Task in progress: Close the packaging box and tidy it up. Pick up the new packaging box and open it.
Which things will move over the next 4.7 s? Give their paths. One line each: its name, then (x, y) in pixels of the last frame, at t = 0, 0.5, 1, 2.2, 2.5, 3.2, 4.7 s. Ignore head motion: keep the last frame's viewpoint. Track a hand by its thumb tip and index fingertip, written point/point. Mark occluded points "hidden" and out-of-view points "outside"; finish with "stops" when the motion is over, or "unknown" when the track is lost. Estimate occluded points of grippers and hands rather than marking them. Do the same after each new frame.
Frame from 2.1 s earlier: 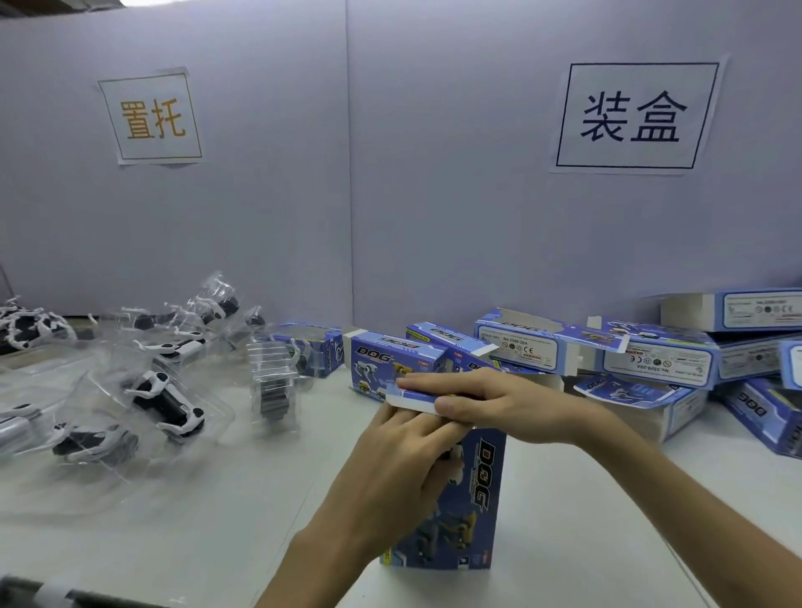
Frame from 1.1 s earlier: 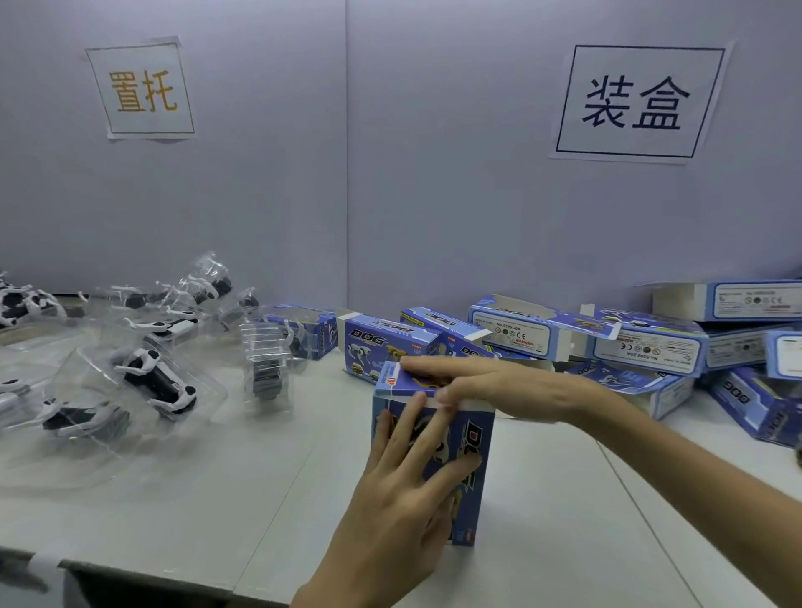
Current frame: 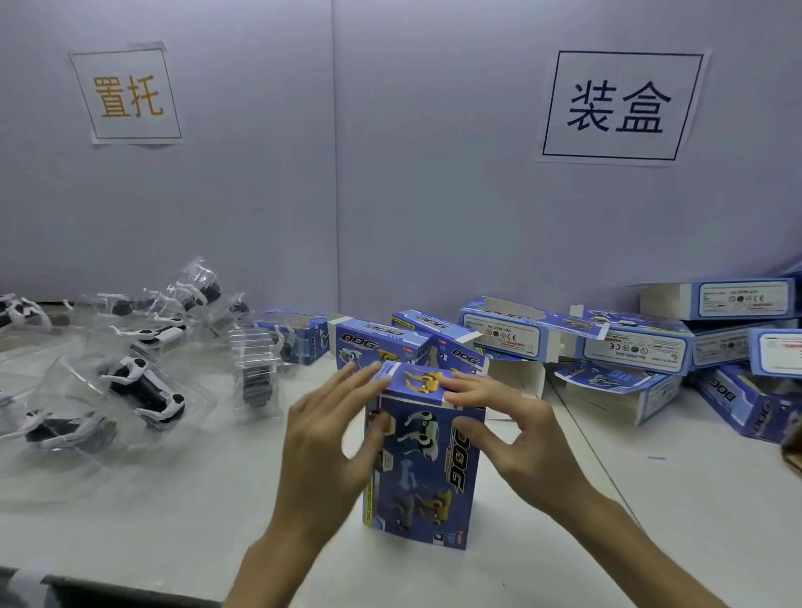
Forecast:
blue DOG toy box: (422, 458) (423, 459) (437, 465) outside hidden hidden hidden
blue DOG toy box: (516, 331) (516, 331) (516, 331) (516, 331) (516, 331) (513, 313) (483, 288)
left hand: (384, 413)/(389, 372) (371, 399)/(380, 380) (400, 426)/(383, 358) (533, 505)/(501, 414) (477, 461)/(485, 412) (460, 426)/(457, 396) (440, 274)/(446, 272)
right hand: (457, 418)/(446, 390) (460, 416)/(446, 394) (475, 412)/(468, 407) (771, 452)/(767, 431) (591, 407)/(596, 384) (575, 305)/(572, 298) (530, 274)/(522, 283)

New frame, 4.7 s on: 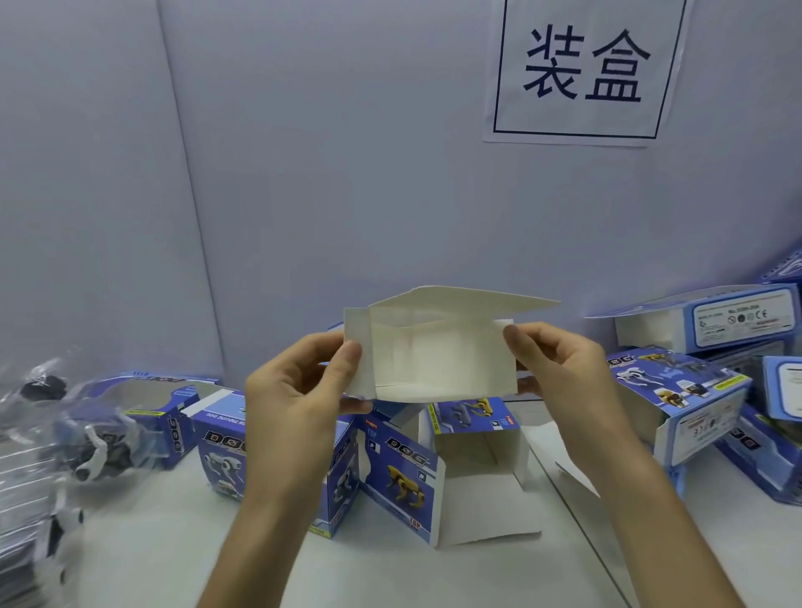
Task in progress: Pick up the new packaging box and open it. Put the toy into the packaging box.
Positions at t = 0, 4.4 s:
blue DOG toy box: (432, 351) (141, 314)
robot dog toy in clear tray: (28, 533) (295, 563)
left hand: (351, 344)/(363, 336) (153, 342)/(37, 281)
right hand: (509, 323)/(495, 337) (327, 542)/(345, 482)

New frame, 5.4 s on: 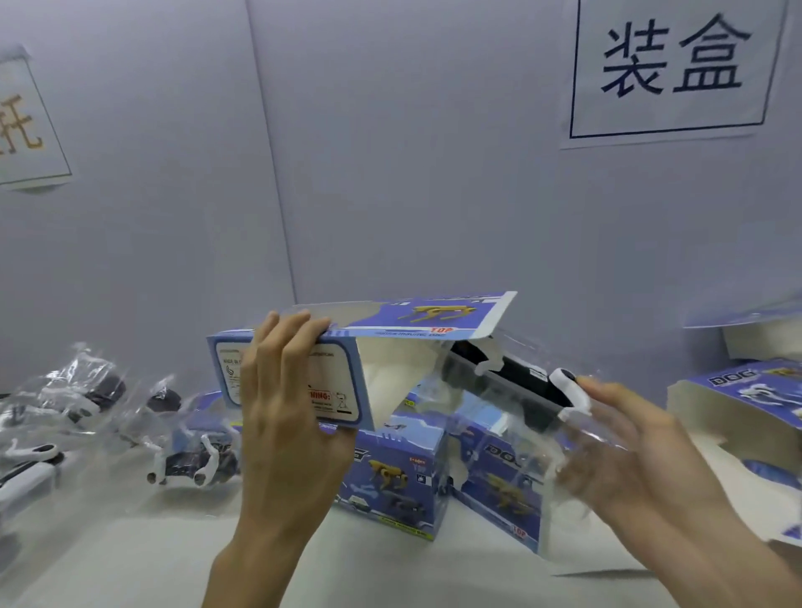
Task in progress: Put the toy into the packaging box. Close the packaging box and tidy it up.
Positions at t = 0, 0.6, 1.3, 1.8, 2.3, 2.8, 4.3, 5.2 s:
blue DOG toy box: (332, 370) (357, 384) (456, 404) (548, 566) (551, 584) (553, 589) (566, 559) (571, 574)
robot dog toy in clear tray: (520, 395) (501, 444) (463, 317) (522, 482) (531, 498) (531, 501) (548, 470) (541, 468)
left hand: (339, 416)/(324, 319) (360, 442)/(383, 345) (462, 423)/(395, 356) (544, 567)/(514, 487) (464, 516)/(449, 480) (491, 466)/(496, 459) (634, 565)/(573, 518) (639, 555)/(621, 512)
right hand: (569, 384)/(537, 374) (535, 386)/(500, 400) (627, 351)/(578, 303) (656, 332)/(619, 325) (514, 508)/(466, 454) (529, 507)/(466, 465) (588, 470)/(544, 422) (591, 345)/(586, 383)

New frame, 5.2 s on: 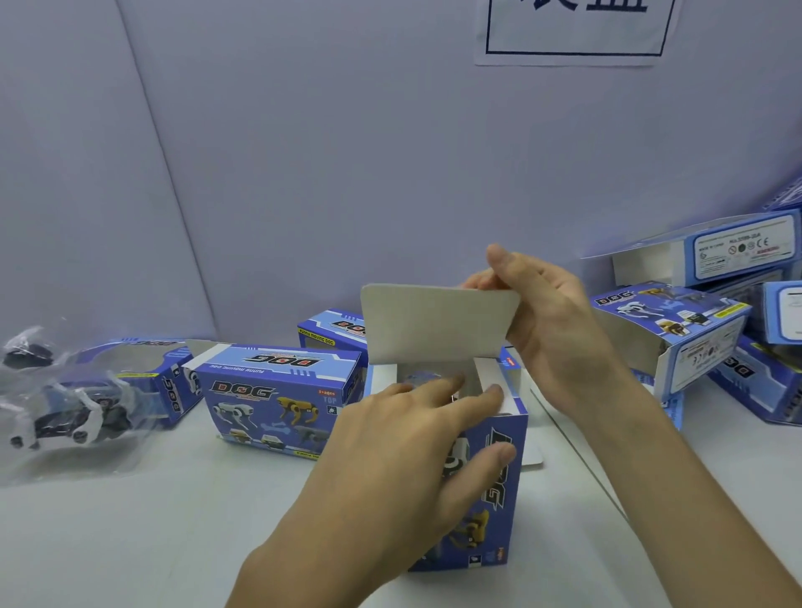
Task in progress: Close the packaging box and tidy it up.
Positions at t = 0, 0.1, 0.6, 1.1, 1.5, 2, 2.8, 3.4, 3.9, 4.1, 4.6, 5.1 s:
blue DOG toy box: (454, 470) (452, 471) (449, 473) (453, 471) (454, 470) (476, 471) (451, 465) (444, 446) (440, 471) (441, 470) (440, 443) (444, 443)
robot dog toy in clear tray: (432, 380) (448, 393) (446, 394) (451, 395) (453, 400) (483, 424) hidden hidden hidden hidden hidden hidden
left hand: (512, 445)/(505, 413) (521, 440)/(517, 393) (521, 455)/(525, 378) (524, 460)/(529, 383) (536, 466)/(538, 384) (567, 512)/(591, 419) (505, 441)/(514, 374) (546, 559)/(521, 442) (405, 430)/(409, 408) (401, 419)/(406, 397) (378, 381)/(387, 340) (387, 378)/(398, 344)
right hand: (482, 254)/(477, 294) (460, 263)/(478, 292) (456, 266)/(436, 295) (459, 294)/(432, 289) (442, 299)/(440, 304) (459, 307)/(472, 304) (456, 378)/(407, 369) (458, 391)/(411, 383) (454, 393)/(400, 400) (451, 393)/(403, 396) (445, 374)/(432, 333) (473, 362)/(459, 339)

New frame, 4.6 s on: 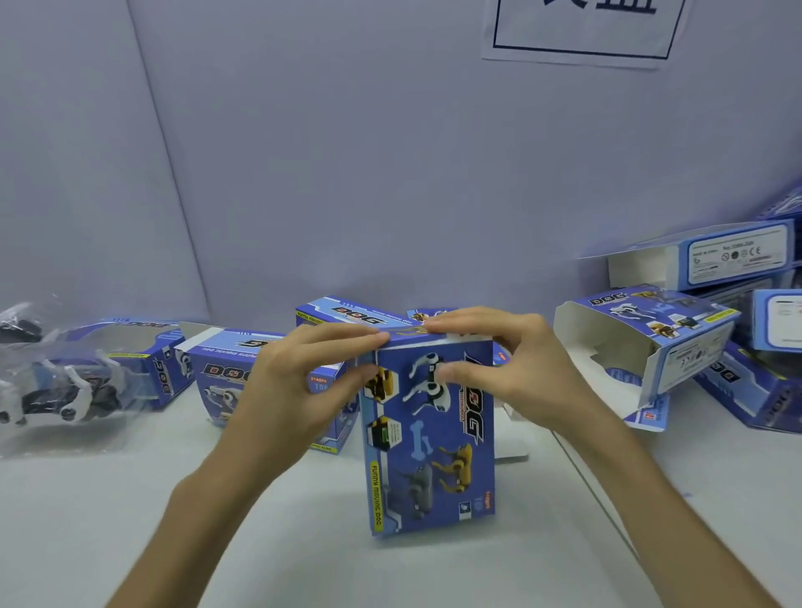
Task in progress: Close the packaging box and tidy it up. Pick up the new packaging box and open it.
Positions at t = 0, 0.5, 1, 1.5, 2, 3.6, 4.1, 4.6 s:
blue DOG toy box: (649, 336) (649, 336) (649, 336) (649, 336) (649, 336) (649, 336) (642, 332) (474, 308)
right hand: (437, 365)/(426, 324) (466, 355)/(453, 332) (477, 342)/(466, 320) (480, 344)/(463, 331) (472, 344)/(454, 331) unknown

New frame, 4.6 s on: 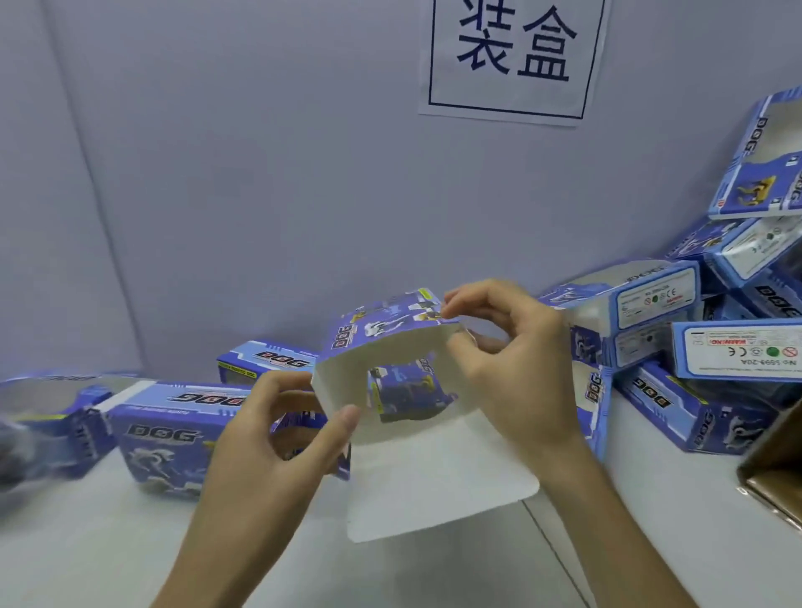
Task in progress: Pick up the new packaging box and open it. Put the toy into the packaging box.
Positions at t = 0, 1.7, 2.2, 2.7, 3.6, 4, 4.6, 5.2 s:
blue DOG toy box: (399, 364) (350, 355) (338, 385) (322, 421) outside outside outside outside
robot dog toy in clear tray: (19, 454) (19, 454) (19, 454) (19, 454) (19, 454) (19, 454) outside outside
left hand: (370, 402)/(335, 384) (224, 394)/(225, 328) unknown
right hand: (456, 335)/(444, 318) (459, 311)/(425, 292) unknown

